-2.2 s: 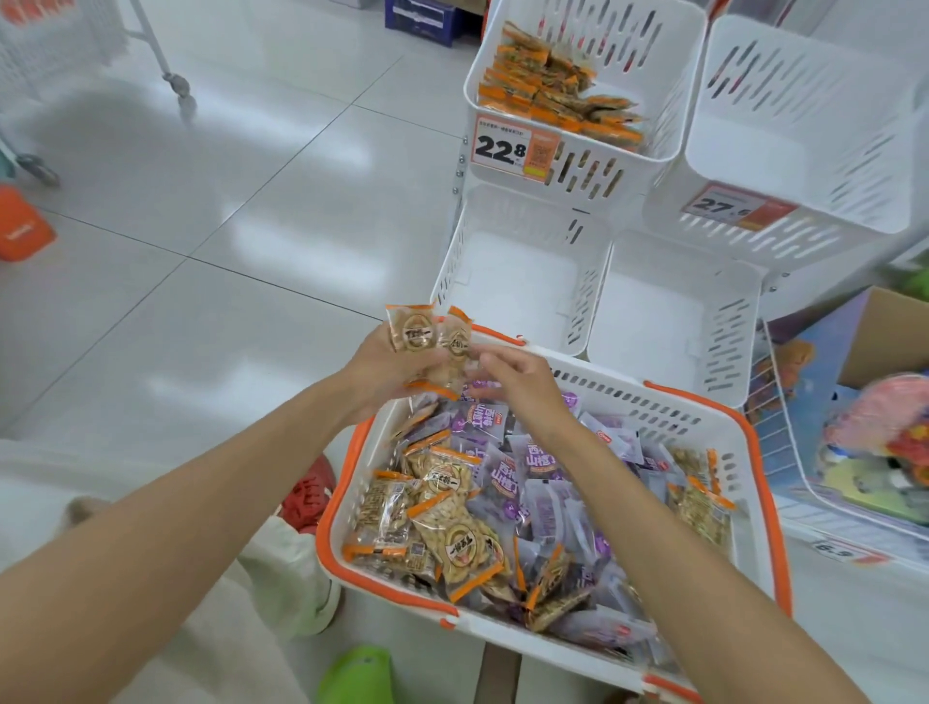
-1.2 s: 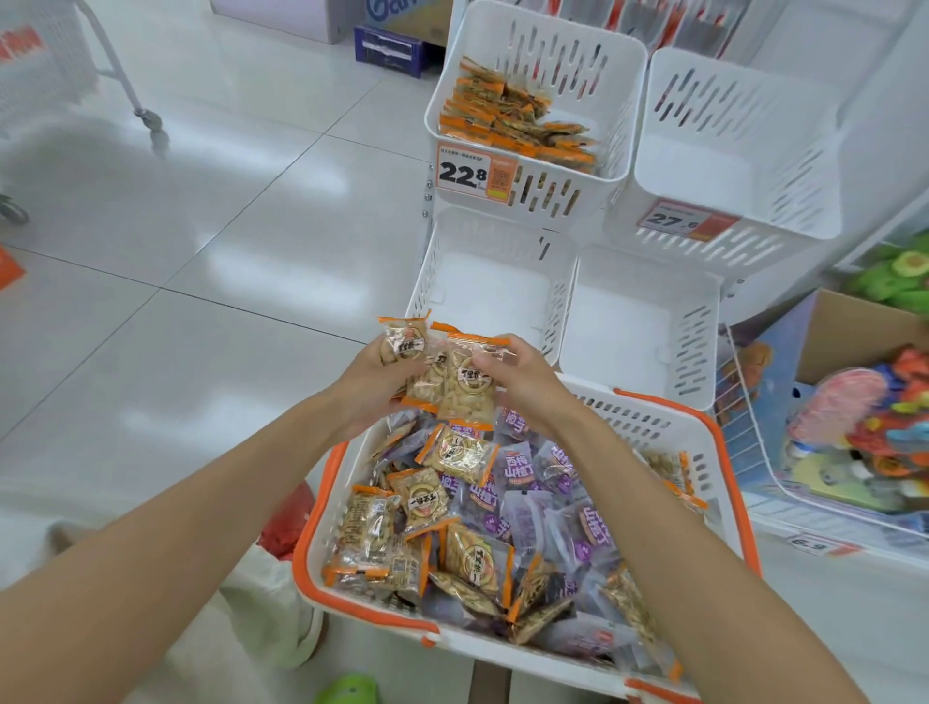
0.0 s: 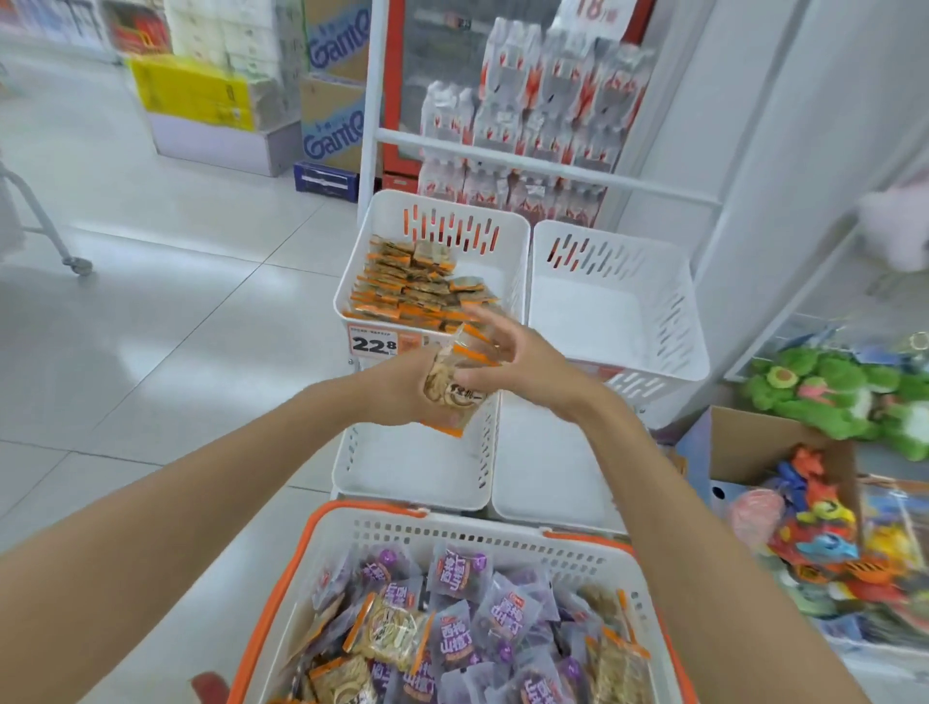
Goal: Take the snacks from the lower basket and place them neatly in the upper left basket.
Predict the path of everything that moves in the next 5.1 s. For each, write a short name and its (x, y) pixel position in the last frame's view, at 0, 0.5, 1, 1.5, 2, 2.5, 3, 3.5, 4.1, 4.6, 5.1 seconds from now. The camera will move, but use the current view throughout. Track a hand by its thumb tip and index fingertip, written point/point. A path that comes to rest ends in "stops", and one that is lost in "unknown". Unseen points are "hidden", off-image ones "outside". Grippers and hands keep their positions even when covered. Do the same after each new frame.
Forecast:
bunch of orange-edged snack packets: (457, 380) (495, 251) (468, 274) (471, 279) (462, 278) (460, 278) (459, 273) (465, 266) stops
orange-edged snack packet: (453, 389) (482, 250) hidden hidden hidden hidden hidden hidden hidden hidden hidden
orange-edged snack packet: (389, 633) (389, 633) (389, 633) (389, 633) (389, 633) (389, 633) (389, 633) (389, 633) (384, 580) (309, 596) (368, 609)
orange-edged snack packet: (343, 682) (343, 682) (343, 682) (343, 682) (343, 682) (343, 682) (343, 682) (343, 682) (343, 682) (347, 685) (387, 617)
left hand: (467, 423)/(475, 384) (464, 285)/(449, 219) (438, 289)/(433, 252) (459, 286)/(466, 255) (456, 285)/(454, 243) (448, 293)/(444, 247) (444, 289)/(437, 253) (379, 541)/(371, 499) (358, 606)/(334, 553) (307, 598)/(307, 588) (392, 612)/(386, 592)
right hand: (450, 379)/(454, 314) (492, 239)/(500, 225) (460, 278)/(465, 255) (453, 311)/(481, 265) (466, 253)/(478, 250) (458, 266)/(472, 267) (467, 283)/(478, 252) (447, 545)/(440, 516) (398, 595)/(401, 582) (353, 702)/(368, 664) (412, 610)/(434, 572)

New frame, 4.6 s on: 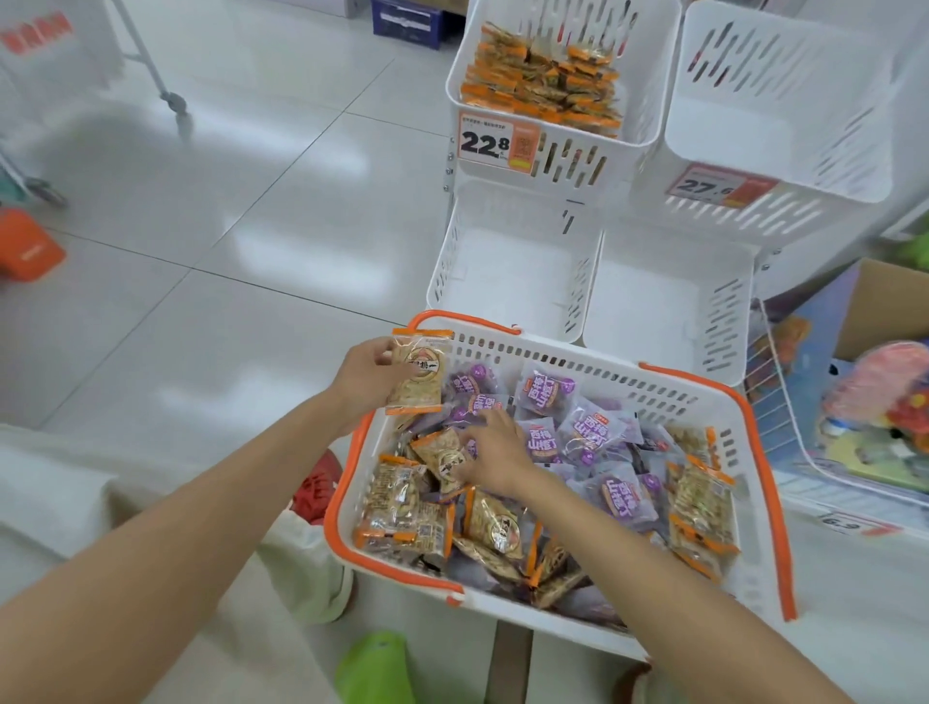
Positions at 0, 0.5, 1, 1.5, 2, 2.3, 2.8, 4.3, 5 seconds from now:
orange-edged snack packet: (418, 372) (472, 391) (474, 372) (519, 387) hidden hidden hidden hidden hidden
orange-edged snack packet: (444, 457) (493, 393) (486, 367) (533, 383) hidden hidden hidden hidden hidden
orange-edged snack packet: (493, 523) (493, 523) (519, 423) (542, 384) (525, 308) (501, 364) (537, 344) hidden hidden
orange-edged snack packet: (549, 559) (549, 559) (549, 559) (549, 559) (549, 559) (549, 550) (545, 357) (504, 30) (513, 12)
left hand: (417, 371)/(417, 363) (495, 391)/(487, 380) (477, 364)/(475, 360) (537, 403)/(528, 375) (538, 333)/(528, 304) (521, 386)/(500, 346) (547, 307)/(554, 334) (505, 68)/(486, 9) (504, 43)/outside
right hand: (450, 470)/(460, 448) (515, 390)/(537, 364) (541, 406)/(539, 406) (549, 373)/(563, 362) (559, 318)/(580, 291) (529, 541)/(538, 522) (546, 319)/(548, 314) (502, 33)/(541, 7) (512, 23)/outside

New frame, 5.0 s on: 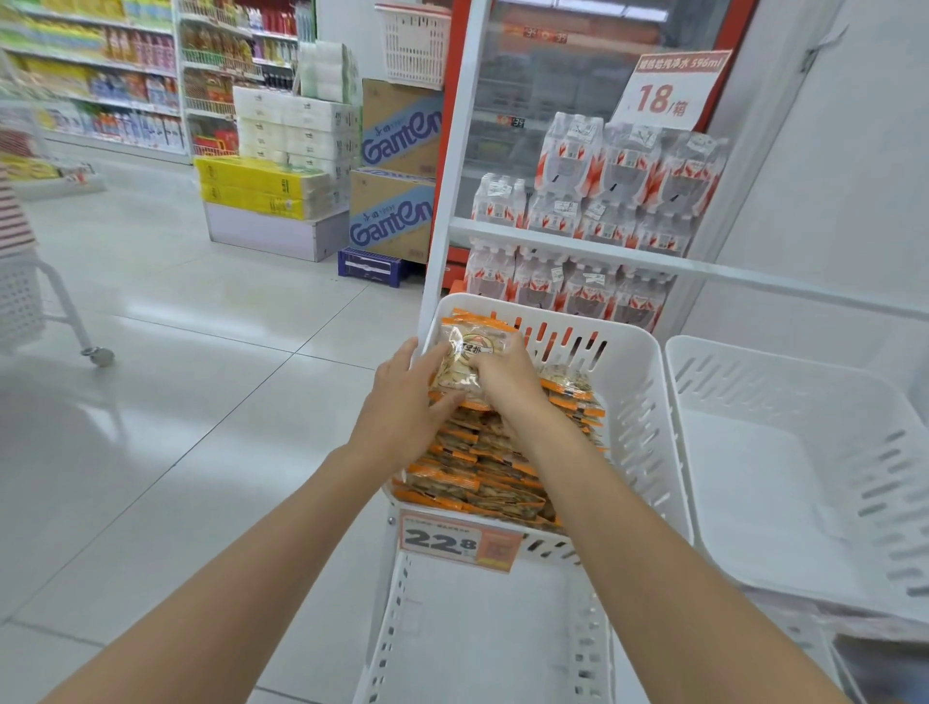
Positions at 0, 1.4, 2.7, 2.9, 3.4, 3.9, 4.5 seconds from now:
orange-edged snack packet: (469, 356) (459, 384) stops
left hand: (460, 387)/(444, 335) outside outside outside outside outside outside
right hand: (469, 359)/(500, 327) outside outside outside outside outside outside

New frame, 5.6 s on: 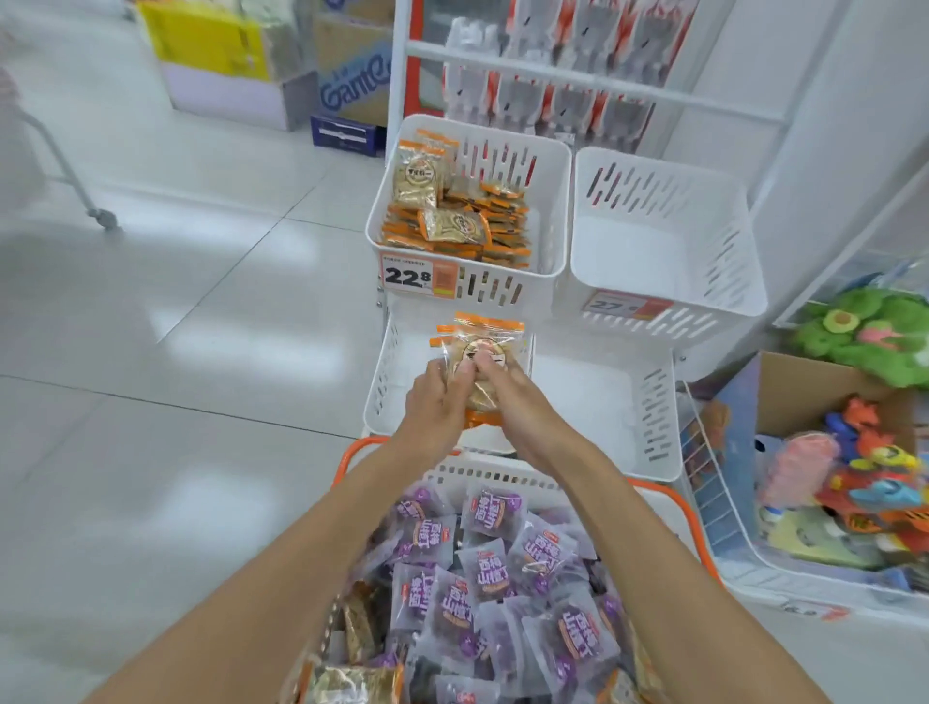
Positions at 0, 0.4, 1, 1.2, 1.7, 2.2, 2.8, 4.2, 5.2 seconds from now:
orange-edged snack packet: (476, 366) (516, 215) (501, 201) (456, 196) (415, 196) (417, 206) (412, 204) hidden hidden
orange-edged snack packet: (480, 370) (524, 217) (509, 204) (462, 197) (414, 203) (416, 213) (411, 212) hidden hidden
orange-edged snack packet: (353, 685) (353, 685) (353, 685) (353, 685) (353, 685) (353, 685) (353, 685) (353, 685) (297, 517)
orange-edged snack packet: (485, 370) (535, 205) (520, 191) (470, 190) (413, 207) (415, 218) stops
left hand: (470, 345)/(470, 364) (430, 192)/(432, 185) (443, 183)/(414, 127) (420, 187)/(404, 171) (398, 196)/(415, 185) (396, 202)/(409, 185) (395, 204)/(402, 174) (408, 457)/(407, 434) (301, 535)/(300, 525)
right hand: (475, 346)/(481, 345) (519, 203)/(512, 209) (504, 181)/(507, 188) (449, 184)/(457, 185) (409, 220)/(419, 181) (405, 234)/(420, 190) (410, 214)/(422, 185) (457, 498)/(473, 437) (335, 645)/(345, 604)

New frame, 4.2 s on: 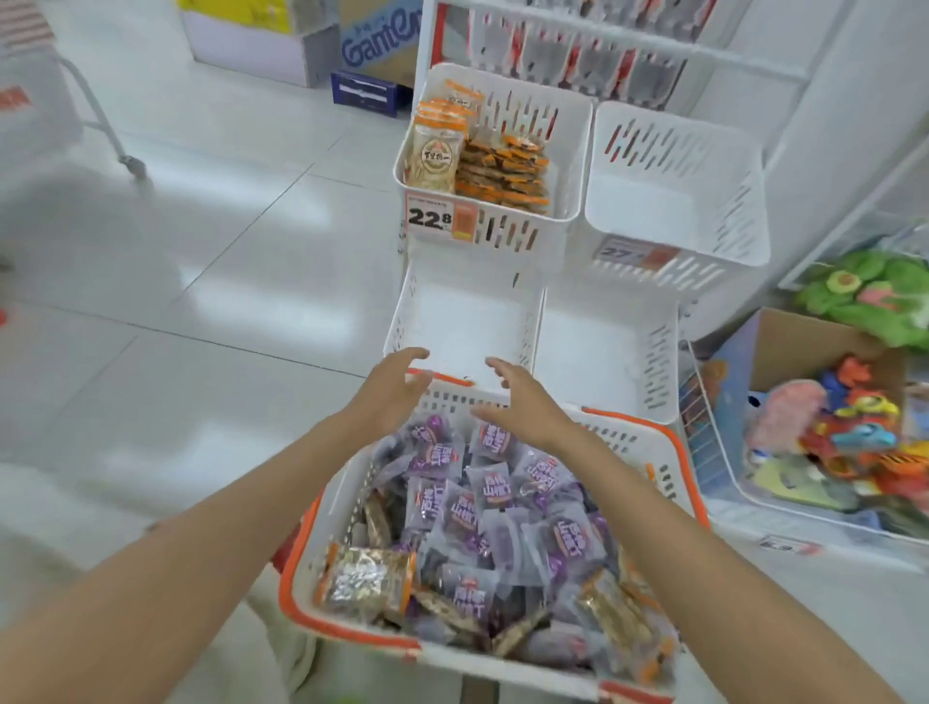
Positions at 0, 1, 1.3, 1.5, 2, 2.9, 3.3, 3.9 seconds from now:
orange-edged snack packet: (366, 579) (321, 434) (335, 424) (374, 426) (412, 441) (473, 483) (449, 467) (463, 421)
orange-edged snack packet: (377, 520) (378, 514) (403, 498) (439, 434) (423, 456) (479, 487) (454, 472) (470, 425)
orange-edged snack packet: (449, 611) (449, 611) (449, 611) (449, 611) (449, 611) (488, 491) (462, 477) (479, 430)
orange-edged snack packet: (518, 631) (518, 631) (518, 631) (518, 631) (518, 631) (518, 631) (506, 631) (495, 436)
left hand: (428, 372)/(427, 355) (332, 433)/(332, 424) (352, 414)/(352, 413) (383, 409)/(390, 418) (442, 453)/(434, 439) (500, 489)/(497, 472) (466, 471)/(459, 460) (490, 426)/(488, 419)
right hand: (469, 411)/(486, 363) (359, 529)/(367, 502) (428, 487)/(414, 462) (468, 448)/(458, 419) (462, 576)/(460, 555) (490, 450)/(498, 417) (521, 629)/(520, 619) (487, 408)/(500, 399)

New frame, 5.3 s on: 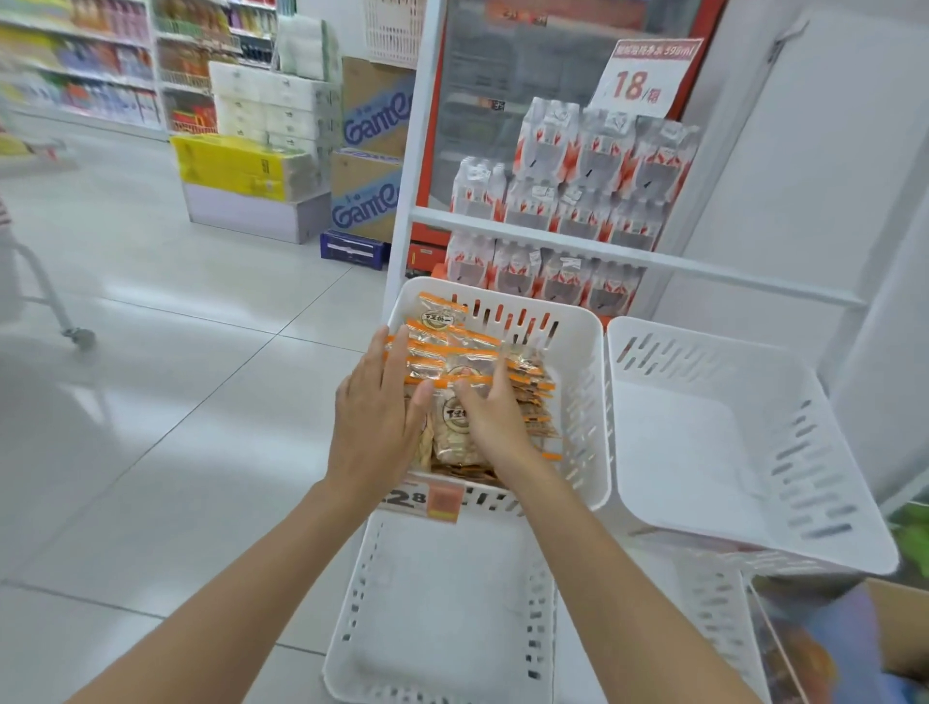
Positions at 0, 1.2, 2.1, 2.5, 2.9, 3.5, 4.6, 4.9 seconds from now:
left hand: (426, 378)/(404, 330) outside/(557, 642) outside outside outside outside outside outside
right hand: (456, 378)/(505, 345) outside/(635, 693) outside outside outside outside outside outside

